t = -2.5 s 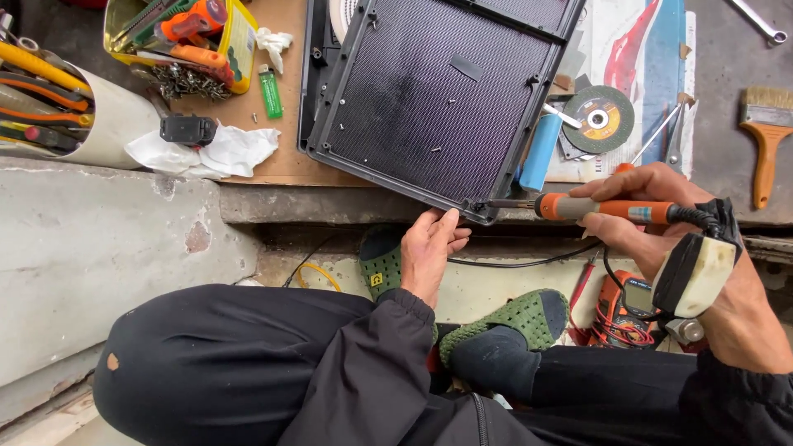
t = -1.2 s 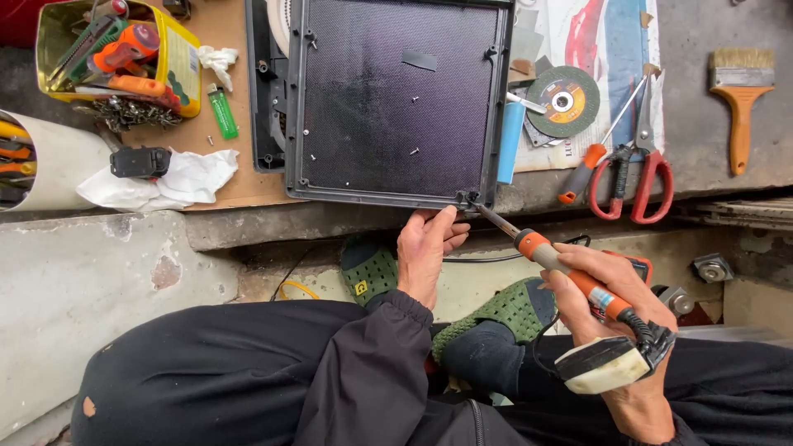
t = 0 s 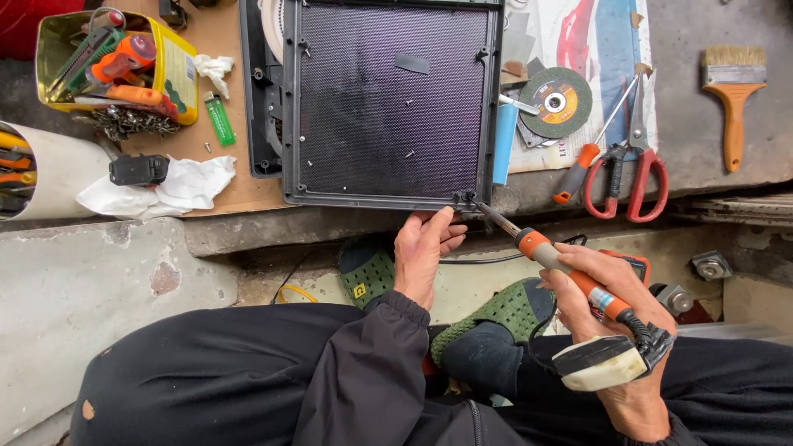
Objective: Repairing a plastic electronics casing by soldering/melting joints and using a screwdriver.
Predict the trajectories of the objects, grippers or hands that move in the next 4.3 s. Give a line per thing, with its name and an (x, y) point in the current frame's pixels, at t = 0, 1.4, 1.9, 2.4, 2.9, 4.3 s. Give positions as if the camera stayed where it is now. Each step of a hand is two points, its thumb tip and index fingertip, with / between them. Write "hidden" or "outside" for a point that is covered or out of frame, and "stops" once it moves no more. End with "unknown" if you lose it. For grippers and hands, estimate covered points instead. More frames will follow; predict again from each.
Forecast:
right hand: (556, 284)/(565, 252) (562, 266)/(567, 253) (553, 275)/(561, 257) (556, 278)/(562, 257) (550, 281)/(560, 256) (566, 277)/(576, 262)

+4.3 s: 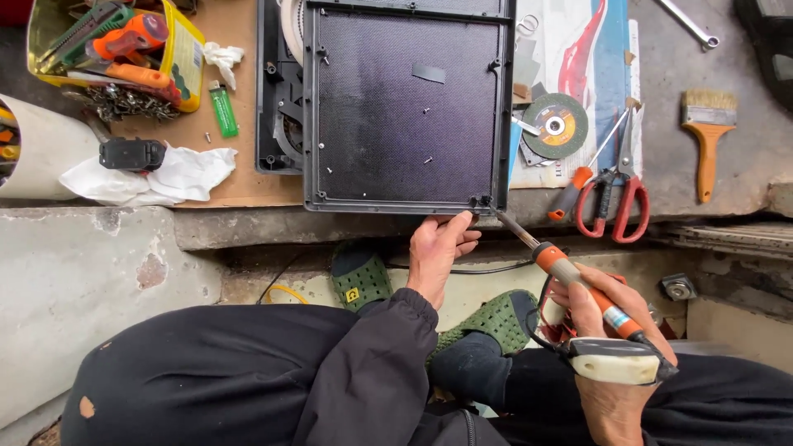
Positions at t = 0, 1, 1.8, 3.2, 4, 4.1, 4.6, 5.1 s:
orange and grey soldering iron: (575, 280) (577, 278) (572, 273) (578, 269) (608, 265) (634, 265) (734, 232) (725, 34)
left hand: (466, 217)/(466, 213) (468, 215)/(468, 214) (473, 213)/(475, 210) (473, 211)/(475, 209) (432, 167)/(426, 153) (438, 163)/(432, 154) (461, 158)/(459, 161) (505, 166)/(506, 160)
right hand: (577, 288)/(585, 274) (580, 282)/(589, 268) (574, 277)/(585, 257) (582, 270)/(588, 256) (613, 268)/(612, 253) (639, 265)/(635, 253) (732, 237)/(729, 228) (695, 96)/(683, 60)

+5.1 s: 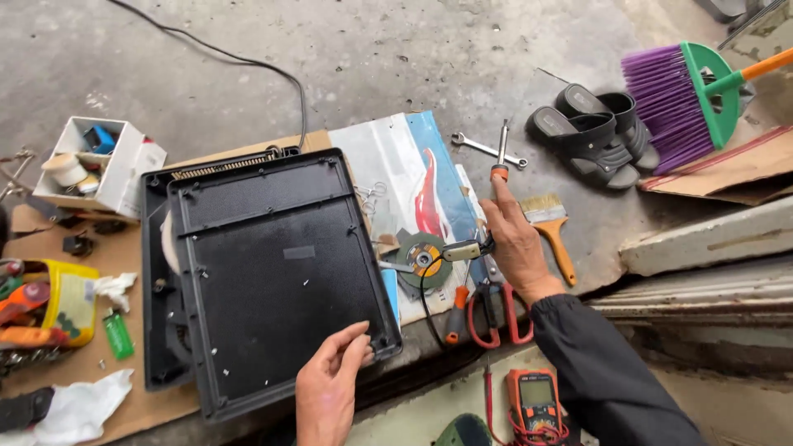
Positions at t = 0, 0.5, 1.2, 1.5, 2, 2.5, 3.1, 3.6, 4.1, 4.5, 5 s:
orange and grey soldering iron: (498, 186) (457, 186) stops
orange and black screwdriver: (461, 296) (461, 296) (461, 296) (461, 296) (461, 296) (461, 296) (461, 296) (462, 300) (470, 289) (484, 312) (457, 375)
small silver screw: hidden (401, 364) (398, 409) (395, 344) (386, 342) stops
left hand: (361, 338)/(368, 326) (395, 366)/(394, 363) (384, 419)/(387, 405) (364, 364)/(363, 350) (375, 350)/(375, 344) (378, 349)/(376, 344) stops
right hand: (508, 223)/(483, 205) (497, 255)/(479, 224) (408, 413)/(399, 412) (397, 353)/(396, 348) (386, 345)/(385, 341) (383, 347)/(383, 343) (378, 349)/(378, 342) (452, 327)/(467, 315) (472, 323)/(483, 304) (498, 345)/(505, 322) (482, 399)/(488, 379)

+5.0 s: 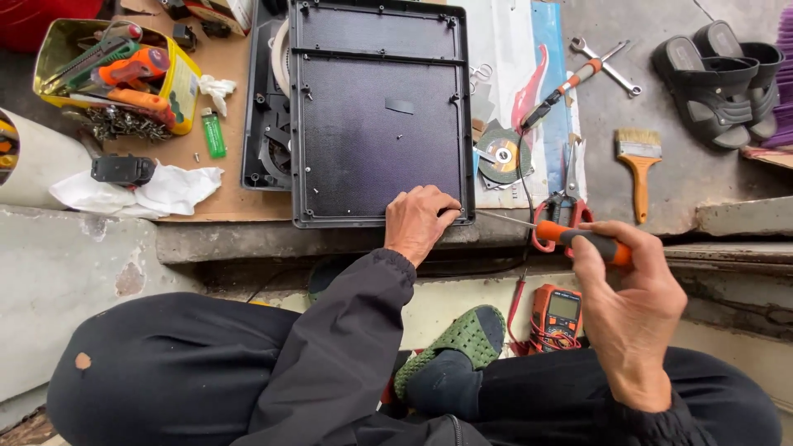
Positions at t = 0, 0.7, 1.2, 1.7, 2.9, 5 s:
orange and grey soldering iron: (577, 77) (577, 77) (577, 77) (577, 77) (577, 77) (713, 57)
orange and black screwdriver: (549, 230) (526, 225) (509, 215) (514, 213) (517, 215) (587, 194)
left hand: (458, 211)/(455, 210) (457, 210)/(454, 211) (458, 209)/(454, 212) (457, 209)/(454, 212) (457, 209)/(455, 212) (390, 186)/(376, 192)
right hand: (584, 242)/(597, 226) (552, 235)/(565, 219) (515, 228)/(529, 196) (516, 217)/(545, 192) (518, 225)/(535, 212) (704, 51)/(720, 42)

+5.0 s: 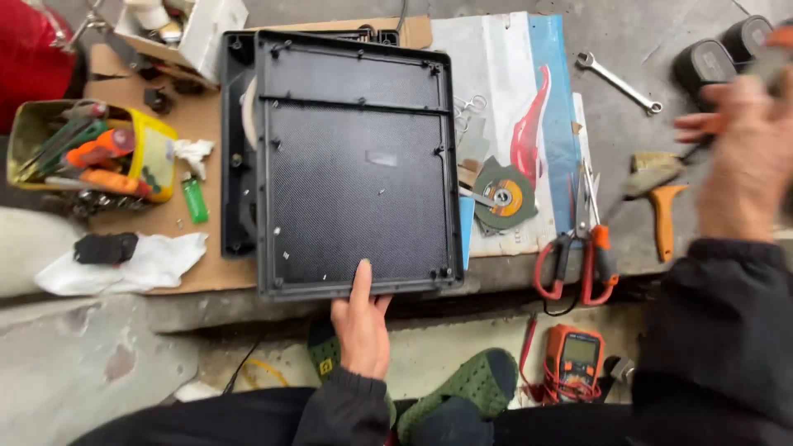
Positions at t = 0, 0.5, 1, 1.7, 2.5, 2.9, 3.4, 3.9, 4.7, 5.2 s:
orange and grey soldering iron: (743, 99) outside outside outside (787, 436) (702, 428) (657, 402) (691, 414) (651, 363) (625, 375)
black plastic casing cover: (357, 164) (380, 162) (382, 179) (384, 181) (384, 181) (384, 181) (387, 172) (402, 191) (386, 200) (383, 198)
left hand: (369, 264)/(360, 261) (374, 256)/(361, 248) (348, 282)/(351, 266) (508, 358)/(514, 393) (761, 401)/(757, 398) (467, 310)/(482, 303) (313, 214)/(317, 211) (343, 246)/(349, 245) (362, 289)/(366, 288) (370, 299)/(367, 293)

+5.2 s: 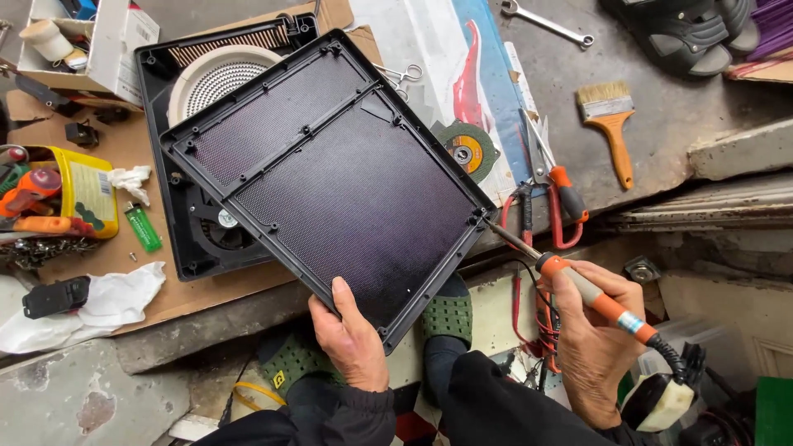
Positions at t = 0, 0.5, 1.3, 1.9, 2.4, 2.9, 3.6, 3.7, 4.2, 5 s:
orange and grey soldering iron: (589, 294) (554, 274) (531, 245) (528, 246) (518, 251) (543, 247) (628, 265) (617, 261) (600, 253) (591, 239)
left hand: (335, 285)/(335, 281) (338, 289)/(344, 291) (339, 293)/(340, 289) (338, 291)/(342, 288) (339, 291)/(340, 287) (338, 292)/(340, 287) (320, 271)/(324, 271) (324, 270)/(319, 273) (324, 268)/(317, 267) (317, 258)/(315, 258)
right hand: (561, 272)/(576, 273) (525, 259)/(539, 256) (505, 235)/(519, 233) (501, 228)/(511, 234) (497, 241)/(509, 241) (514, 228)/(534, 233) (589, 253)/(598, 245) (580, 253)/(597, 240) (570, 249)/(577, 237) (572, 247)/(564, 233)

